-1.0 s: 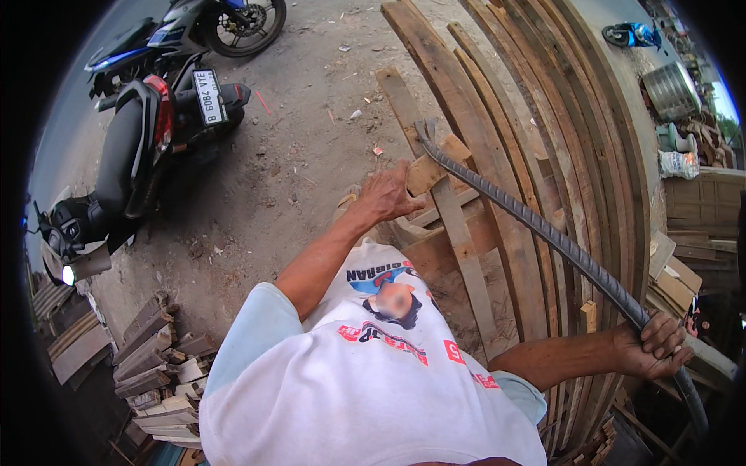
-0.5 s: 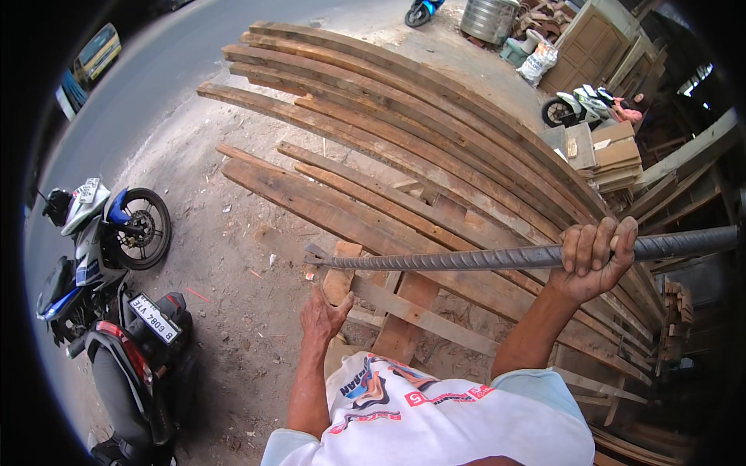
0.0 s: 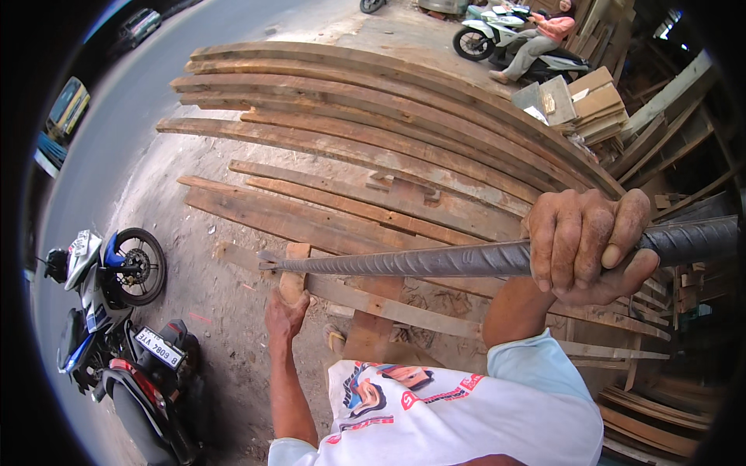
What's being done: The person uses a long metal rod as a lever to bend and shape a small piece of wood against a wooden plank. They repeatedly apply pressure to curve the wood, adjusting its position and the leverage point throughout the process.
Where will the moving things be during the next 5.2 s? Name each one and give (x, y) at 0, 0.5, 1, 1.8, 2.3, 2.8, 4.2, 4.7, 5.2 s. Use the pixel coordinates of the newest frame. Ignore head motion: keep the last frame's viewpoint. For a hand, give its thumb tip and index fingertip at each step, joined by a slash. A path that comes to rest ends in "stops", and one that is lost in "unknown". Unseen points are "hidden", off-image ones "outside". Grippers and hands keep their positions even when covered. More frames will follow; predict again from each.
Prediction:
long ribbed metal pry bar: (490, 260) (495, 267) (507, 265) (641, 234) (614, 253) (609, 250) (400, 215) (455, 242) (487, 245)
right hand: (660, 261)/(617, 248) (649, 258)/(609, 258) (638, 268)/(605, 253) (603, 256)/(573, 235) (611, 277)/(581, 239) (619, 277)/(585, 237) (596, 131)/(584, 165) (638, 226)/(597, 215) (614, 214)/(585, 218)

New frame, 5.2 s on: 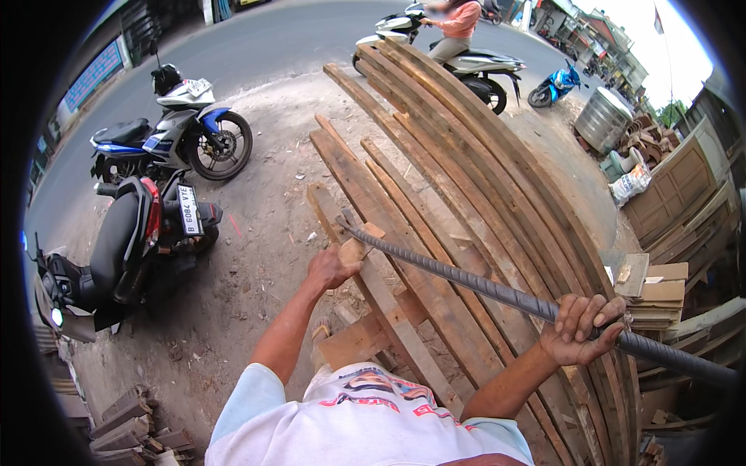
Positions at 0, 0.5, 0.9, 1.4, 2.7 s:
long ribbed metal pry bar: (525, 302) (522, 301) (520, 301) (510, 302) (555, 306)
right hand: (623, 325)/(602, 321) (624, 328)/(603, 322) (622, 331)/(603, 323) (617, 342)/(600, 333) (607, 335)/(592, 318)

